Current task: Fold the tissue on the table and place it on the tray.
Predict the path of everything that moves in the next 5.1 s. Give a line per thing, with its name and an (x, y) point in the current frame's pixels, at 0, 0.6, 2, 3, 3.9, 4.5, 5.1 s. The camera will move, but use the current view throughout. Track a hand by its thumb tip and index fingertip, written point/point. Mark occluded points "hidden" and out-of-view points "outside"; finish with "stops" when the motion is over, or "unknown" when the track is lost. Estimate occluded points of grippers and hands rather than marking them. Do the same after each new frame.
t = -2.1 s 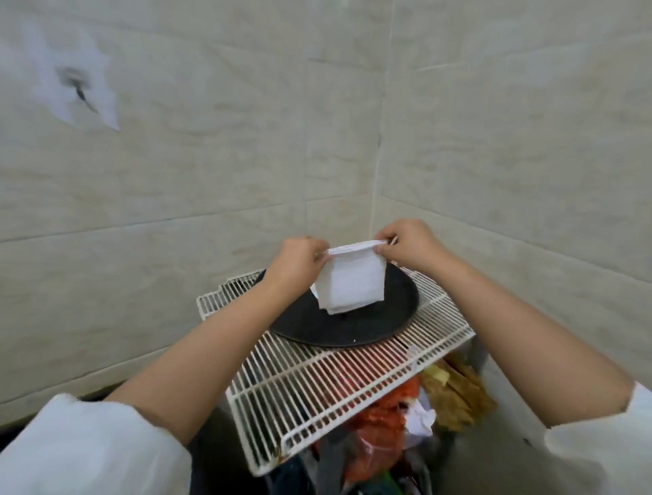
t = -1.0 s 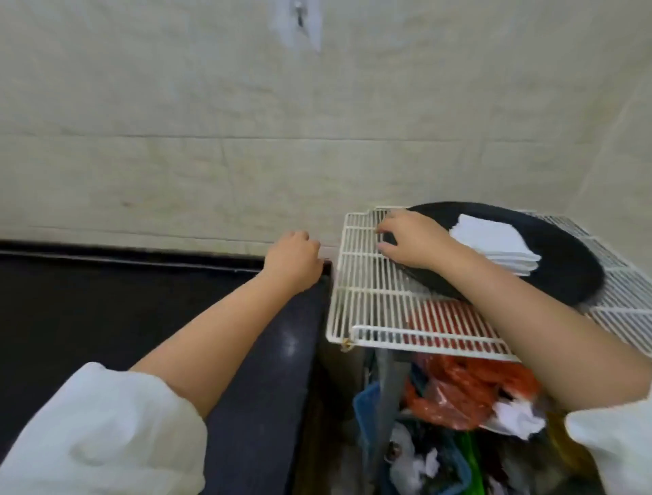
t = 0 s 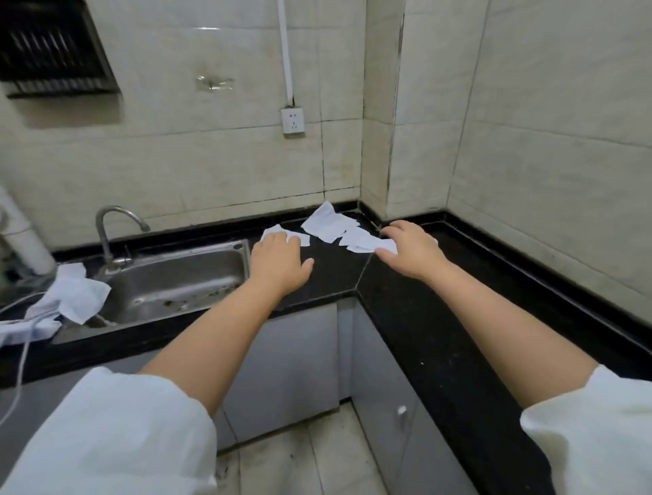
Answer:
white tissue: (359, 239) (359, 239) (398, 229) (459, 345) (481, 343) (482, 338) (476, 325)
left hand: (310, 256)/(292, 246) (318, 222)/(313, 218) (376, 207)/(376, 215) (429, 320)/(429, 325) (476, 303)/(476, 304) (443, 317)/(433, 320) (462, 316)/(475, 307)
right hand: (377, 250)/(382, 232) (371, 220)/(376, 218) (424, 221)/(425, 224) (488, 389)/(482, 381) (539, 377)/(536, 380) (501, 374)/(506, 392) (497, 333)/(493, 326)

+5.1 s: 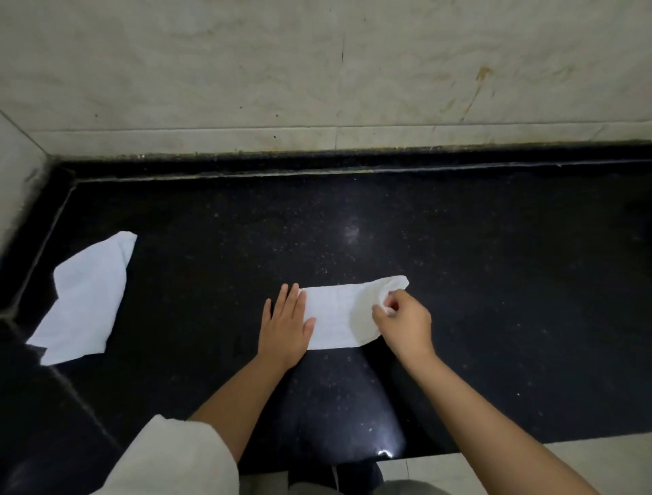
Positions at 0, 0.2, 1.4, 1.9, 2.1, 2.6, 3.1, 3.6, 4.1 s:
white tissue: (346, 314) (319, 294) (423, 353) outside outside outside outside outside outside
left hand: (309, 310)/(299, 281) (264, 322)/(253, 295) (381, 339)/(377, 340) outside outside outside outside outside outside
right hand: (380, 306)/(388, 315) (311, 310)/(315, 315) (438, 330)/(430, 330) outside outside outside outside outside outside

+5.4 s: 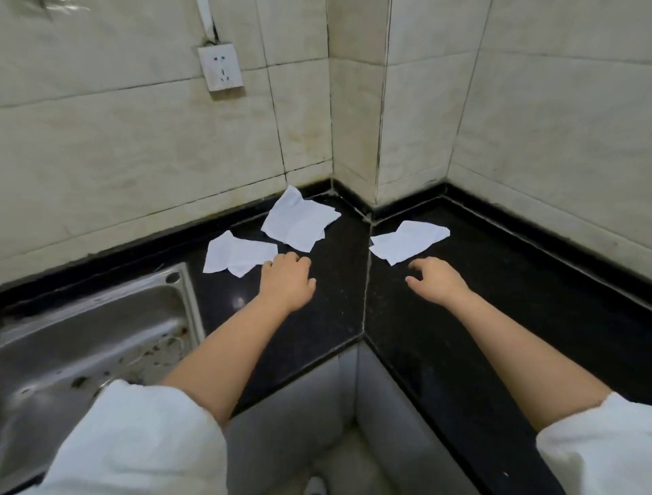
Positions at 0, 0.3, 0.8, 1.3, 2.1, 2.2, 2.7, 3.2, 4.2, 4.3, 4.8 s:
white tissue: (409, 241) (409, 241) (406, 244) (415, 257) (509, 353) (533, 361) outside (571, 456) (648, 388) (637, 388) (575, 428)
left hand: (314, 276)/(304, 261) (337, 256)/(335, 247) (370, 254)/(372, 243) (402, 251)/(393, 260) (570, 281)/(566, 292) (584, 282)/(581, 292) (626, 244)/(620, 255) (501, 398)/(493, 401) (549, 333)/(563, 328) (552, 340)/(544, 340) (535, 372)/(544, 360)
right hand: (406, 277)/(409, 264) (390, 268)/(397, 265) (396, 258)/(398, 265) (423, 253)/(421, 261) (524, 359)/(529, 377) (570, 390)/(570, 410) outside outside outside outside outside

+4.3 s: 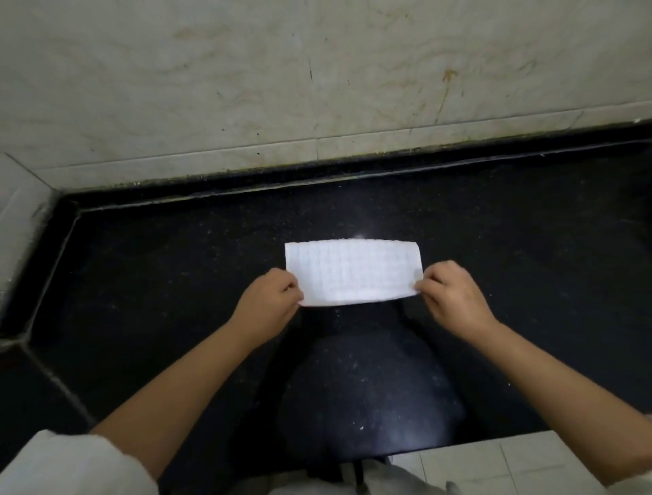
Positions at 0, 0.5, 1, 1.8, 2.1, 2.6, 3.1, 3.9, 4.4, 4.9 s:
white tissue: (354, 272) (353, 330) (341, 331) (309, 335) (312, 328) (488, 366) outside outside outside outside
left hand: (292, 307)/(288, 312) (307, 333)/(303, 309) (308, 335)/(293, 304) (292, 387)/(298, 381) (326, 414)/(312, 383) (473, 348)/(452, 346) outside outside outside outside
right hand: (435, 300)/(425, 293) (414, 331)/(425, 330) (397, 323)/(397, 326) (371, 389)/(350, 364) (362, 372)/(353, 372) (522, 349)/(500, 325) outside outside outside outside

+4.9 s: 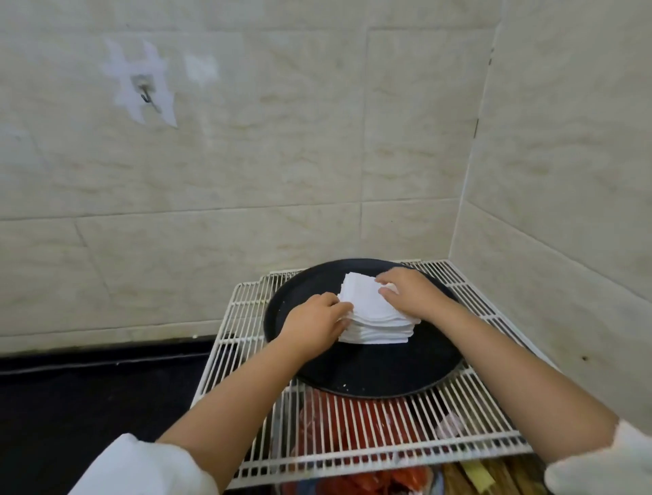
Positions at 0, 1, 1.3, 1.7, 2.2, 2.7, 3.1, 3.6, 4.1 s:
left hand: (350, 312)/(352, 294) (161, 342)/(165, 324) outside unknown
right hand: (379, 287)/(373, 276) (253, 289)/(253, 277) outside unknown

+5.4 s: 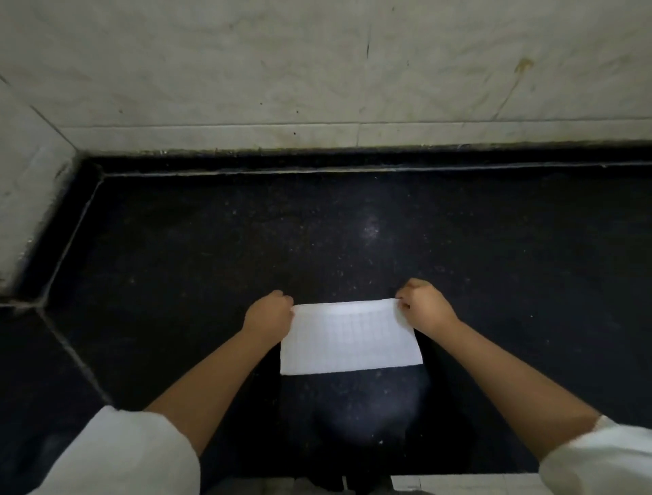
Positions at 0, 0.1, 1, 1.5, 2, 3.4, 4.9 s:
white tissue: (349, 336) (349, 337) (359, 315) (362, 315) (321, 315) outside outside
left hand: (289, 305)/(287, 308) (286, 307)/(287, 306) (314, 344)/(307, 352) (319, 319)/(307, 285) (278, 313)/(265, 286) outside/(611, 389) outside
right hand: (407, 298)/(399, 299) (404, 300)/(397, 300) (433, 337)/(432, 314) (421, 326)/(428, 332) (337, 298)/(341, 308) outside outside

